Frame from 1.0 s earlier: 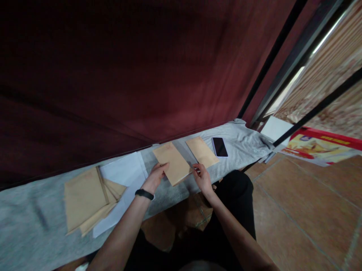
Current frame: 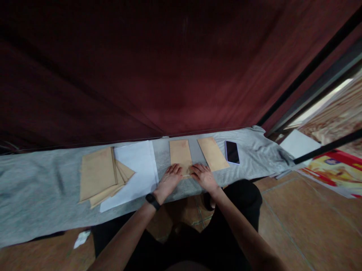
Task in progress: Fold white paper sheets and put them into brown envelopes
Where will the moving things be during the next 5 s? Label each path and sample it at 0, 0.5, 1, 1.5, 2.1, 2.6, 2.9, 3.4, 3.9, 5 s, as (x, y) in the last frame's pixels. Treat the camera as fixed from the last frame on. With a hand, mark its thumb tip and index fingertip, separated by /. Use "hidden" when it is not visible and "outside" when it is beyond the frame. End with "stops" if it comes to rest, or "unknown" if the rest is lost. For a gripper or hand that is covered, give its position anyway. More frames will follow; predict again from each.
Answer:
left hand: (181, 176)/(184, 171) (177, 176)/(186, 172) (177, 177)/(186, 171) (180, 179)/(184, 174) (175, 178)/(181, 172) (185, 172)/(188, 166) (185, 149)/(186, 141) (188, 158)/(191, 150) (189, 182)/(195, 171) (188, 169)/(193, 161)
right hand: (192, 176)/(190, 170) (192, 175)/(188, 169) (192, 175)/(188, 170) (191, 176)/(189, 171) (180, 187)/(180, 176) (186, 186)/(184, 174) (192, 181)/(190, 169) (192, 180)/(189, 176) stops

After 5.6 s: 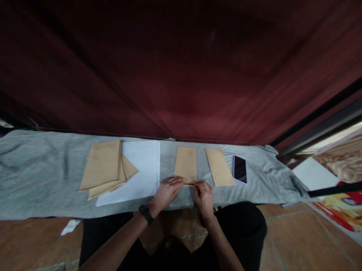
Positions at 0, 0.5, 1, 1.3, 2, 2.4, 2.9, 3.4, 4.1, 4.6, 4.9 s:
left hand: (180, 188)/(185, 185) (176, 189)/(185, 185) (181, 195)/(184, 184) (182, 199)/(186, 186) (185, 186)/(188, 173) (189, 157)/(192, 150) (194, 170)/(199, 163) (189, 186)/(198, 179) (193, 157)/(195, 149) (194, 161)/(196, 154) (192, 168)/(197, 162)
right hand: (196, 187)/(194, 186) (189, 190)/(186, 183) (192, 195)/(193, 184) (189, 194)/(190, 184) stops

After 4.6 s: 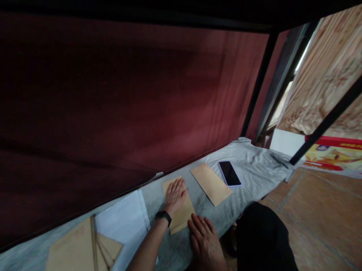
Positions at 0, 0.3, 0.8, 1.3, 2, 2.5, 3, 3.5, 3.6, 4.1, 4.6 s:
left hand: (185, 192)/(185, 182) (186, 201)/(189, 190) (187, 235)/(190, 218) (189, 241)/(190, 221) (190, 243)/(190, 225) (191, 246)/(190, 226) (192, 246)/(190, 227) (192, 246)/(191, 229) (192, 246)/(190, 229) (190, 244)/(190, 234) (188, 236)/(189, 224)
right hand: (192, 236)/(187, 222) (193, 235)/(187, 222) (194, 237)/(188, 224) (195, 237)/(188, 223) (182, 213)/(178, 202) (179, 194)/(177, 183) (186, 220)/(179, 207) (182, 216)/(175, 210) (173, 209)/(168, 203) (172, 227)/(166, 223) (196, 213)/(193, 210)

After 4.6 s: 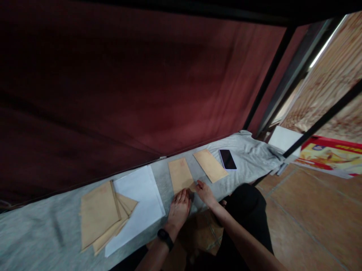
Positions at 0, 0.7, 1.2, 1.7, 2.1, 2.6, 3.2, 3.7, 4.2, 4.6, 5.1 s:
brown envelope: (182, 176) (178, 172) (185, 175) (188, 177) stops
left hand: (188, 200)/(189, 193) (184, 192)/(186, 186) (183, 189)/(181, 195) (192, 199)/(195, 203) (184, 175)/(182, 168) (190, 171)/(192, 164) (200, 192)/(203, 181) (205, 209)/(205, 195) (201, 218)/(202, 202) (194, 218)/(195, 202) (196, 218)/(196, 203)
right hand: (196, 186)/(193, 184) (191, 181)/(189, 183) (193, 185)/(192, 187) (200, 188)/(199, 187) (203, 193)/(200, 190) (204, 193)/(200, 190) (206, 193)/(202, 190) (206, 192)/(202, 189) (202, 202)/(198, 192) (206, 200)/(204, 190) (198, 205)/(195, 194)

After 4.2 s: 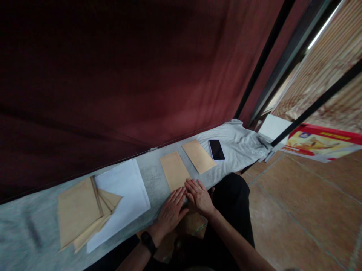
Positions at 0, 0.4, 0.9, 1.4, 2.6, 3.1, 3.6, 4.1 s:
left hand: (187, 210)/(188, 194) (179, 211)/(181, 195) (181, 210)/(182, 196) (179, 209)/(183, 197) (182, 177)/(183, 167) (183, 163)/(181, 156) (183, 188)/(183, 176) (179, 196)/(180, 182)
right hand: (188, 195)/(184, 185) (192, 193)/(190, 182) (183, 198)/(181, 187) (179, 195)/(176, 185) (187, 187)/(186, 177) (186, 186)/(186, 176) (188, 186)/(189, 175) (191, 182)/(190, 179)

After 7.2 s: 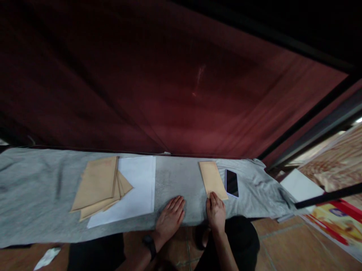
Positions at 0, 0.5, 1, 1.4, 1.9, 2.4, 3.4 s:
white paper sheet: (133, 187) (133, 187) (133, 187) (133, 187) (132, 187) (133, 188) (182, 191)
left hand: (182, 212)/(186, 203) (167, 211)/(173, 200) (96, 200)/(86, 193) (129, 207)/(128, 192) (142, 202)/(143, 190) (144, 194)/(151, 189) (165, 208)/(170, 197)
right hand: (209, 200)/(209, 193) (197, 210)/(196, 199) (196, 210)/(194, 199) (158, 197)/(155, 196) (150, 189)/(146, 193) (151, 188)/(147, 190) (199, 199)/(196, 199)

